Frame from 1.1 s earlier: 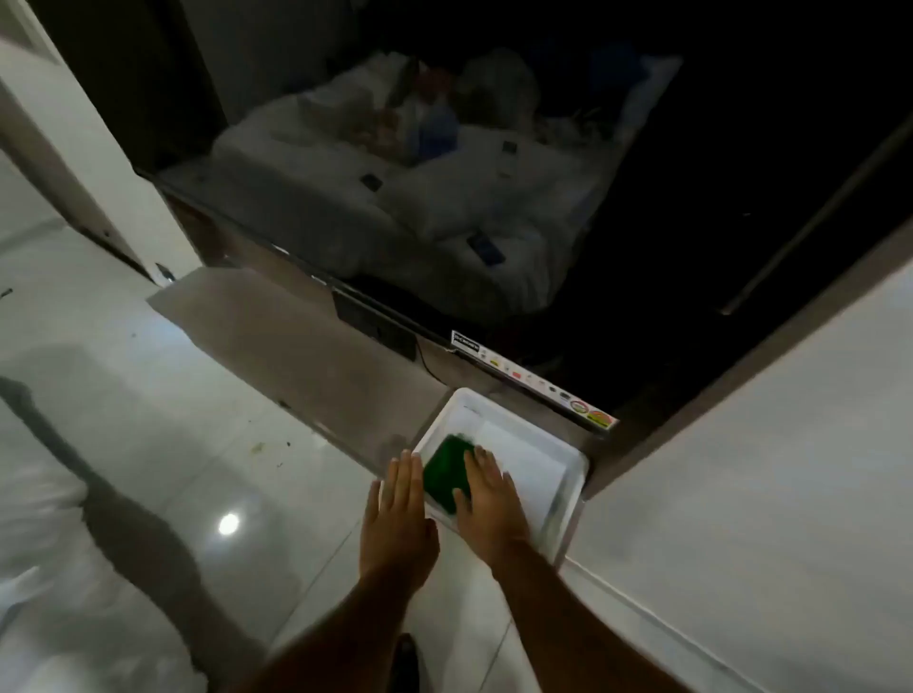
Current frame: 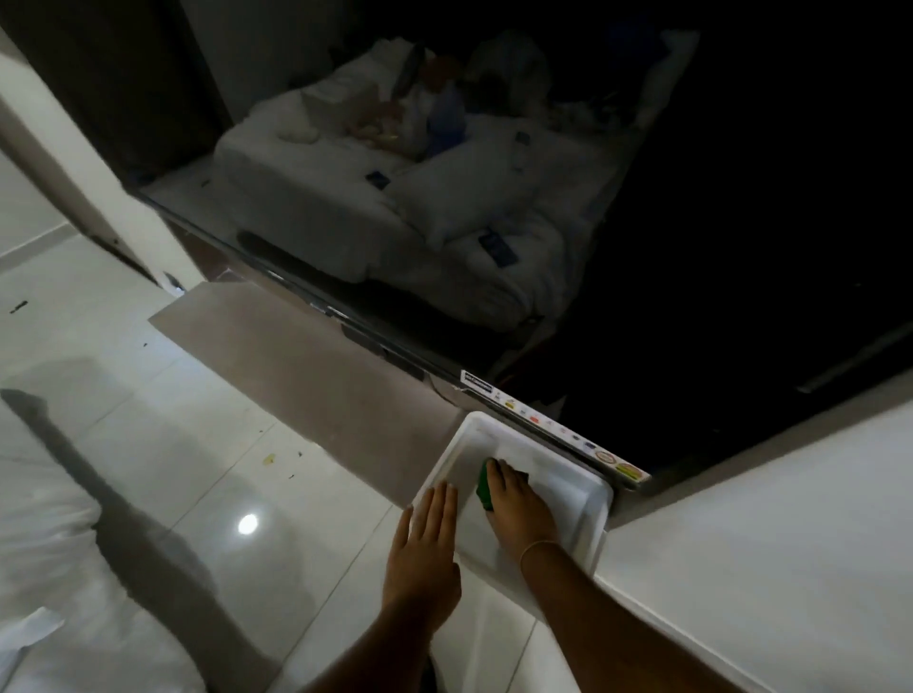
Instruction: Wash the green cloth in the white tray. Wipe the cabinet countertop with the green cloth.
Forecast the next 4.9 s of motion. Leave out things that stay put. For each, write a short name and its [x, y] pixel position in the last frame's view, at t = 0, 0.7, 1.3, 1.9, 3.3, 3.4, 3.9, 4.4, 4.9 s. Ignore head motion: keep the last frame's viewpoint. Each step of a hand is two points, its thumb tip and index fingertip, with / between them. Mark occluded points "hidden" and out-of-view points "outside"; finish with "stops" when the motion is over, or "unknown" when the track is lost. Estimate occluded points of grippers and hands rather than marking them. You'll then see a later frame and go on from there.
green cloth: [496, 486] outside hidden hidden outside outside hidden hidden hidden
left hand: [444, 546]/[445, 483] outside outside unknown
right hand: [489, 497]/[497, 450] outside/[848, 692] unknown

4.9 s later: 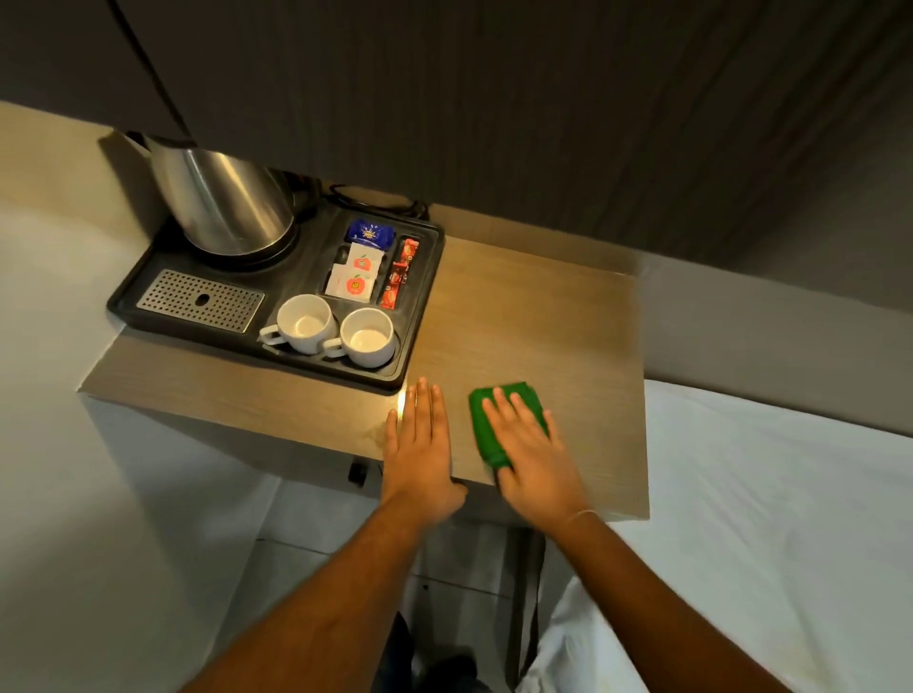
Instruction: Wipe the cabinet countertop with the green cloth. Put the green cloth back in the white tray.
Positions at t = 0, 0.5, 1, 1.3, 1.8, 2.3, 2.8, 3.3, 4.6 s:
green cloth: [506, 420] [478, 277] [453, 423] [520, 273] [433, 418] [605, 320] [543, 285] [493, 456] outside
left hand: [462, 485]/[430, 386] [467, 484]/[425, 381] [415, 480]/[346, 408] [417, 498]/[357, 406] [405, 475]/[361, 406] [413, 502]/[400, 410] [413, 499]/[401, 406] [415, 473]/[399, 409] outside
right hand: [502, 465]/[490, 398] [461, 300]/[467, 253] [439, 462]/[438, 395] [499, 293]/[514, 261] [419, 456]/[421, 390] [585, 343]/[607, 304] [534, 312]/[540, 268] [478, 502]/[482, 430] outside

